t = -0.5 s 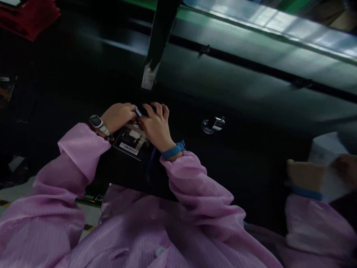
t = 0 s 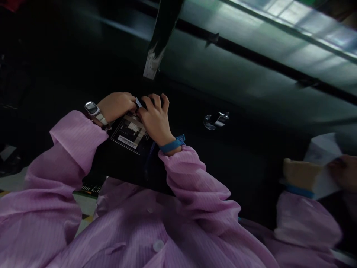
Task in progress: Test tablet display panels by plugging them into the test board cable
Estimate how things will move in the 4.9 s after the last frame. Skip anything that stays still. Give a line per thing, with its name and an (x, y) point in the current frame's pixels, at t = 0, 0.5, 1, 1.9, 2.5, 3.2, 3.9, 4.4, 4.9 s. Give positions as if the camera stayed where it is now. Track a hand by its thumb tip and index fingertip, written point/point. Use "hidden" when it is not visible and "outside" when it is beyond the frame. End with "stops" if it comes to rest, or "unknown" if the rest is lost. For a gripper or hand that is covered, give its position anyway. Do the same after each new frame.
orange flex cable: hidden hidden hidden (153, 117) (152, 117) (151, 110) (154, 111) (148, 108) (146, 110)
left hand: (132, 108)/(133, 114) (134, 110)/(132, 115) (133, 109)/(132, 112) (141, 113)/(142, 113) (141, 115)/(141, 117) (156, 121)/(152, 124) (159, 122)/(155, 125) (158, 114)/(152, 128) (154, 125)/(152, 130)
right hand: (140, 110)/(136, 112) (139, 110)/(135, 111) (134, 112)/(132, 113) (159, 117)/(154, 110) (159, 119)/(157, 121) (155, 128)/(156, 124) (159, 135)/(159, 133) (160, 127)/(154, 123) (157, 130)/(157, 133)

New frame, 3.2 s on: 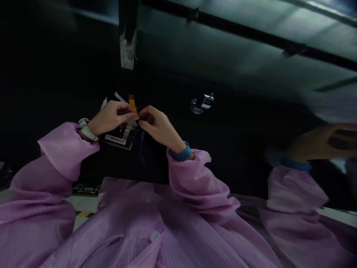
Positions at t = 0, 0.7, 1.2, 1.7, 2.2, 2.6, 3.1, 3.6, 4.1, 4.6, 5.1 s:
orange flex cable: (133, 105) (136, 106) (128, 103) (127, 106) (130, 112) (130, 112) (128, 92) (131, 96) stops
silver-white ribbon cable: (120, 98) (120, 98) (120, 98) (120, 98) (120, 98) (120, 98) (136, 114) (137, 114) (139, 113) (132, 110) (141, 99)
left hand: (138, 116)/(136, 119) (142, 116)/(139, 119) (140, 108)/(136, 123) (138, 120)/(136, 125) (139, 123)/(136, 128) (139, 122)/(135, 128) (126, 98)/(133, 116) (133, 110)/(134, 120) (126, 107)/(129, 116) (9, 119)/outside (13, 129)/outside
right hand: (139, 123)/(140, 119) (144, 129)/(145, 127) (144, 121)/(138, 117) (141, 124)/(143, 127) (140, 127)/(140, 130) (139, 127)/(141, 133) (141, 115)/(149, 104) (145, 113)/(148, 109) (147, 112)/(150, 108) (140, 115)/(144, 110) (149, 101)/(149, 96)

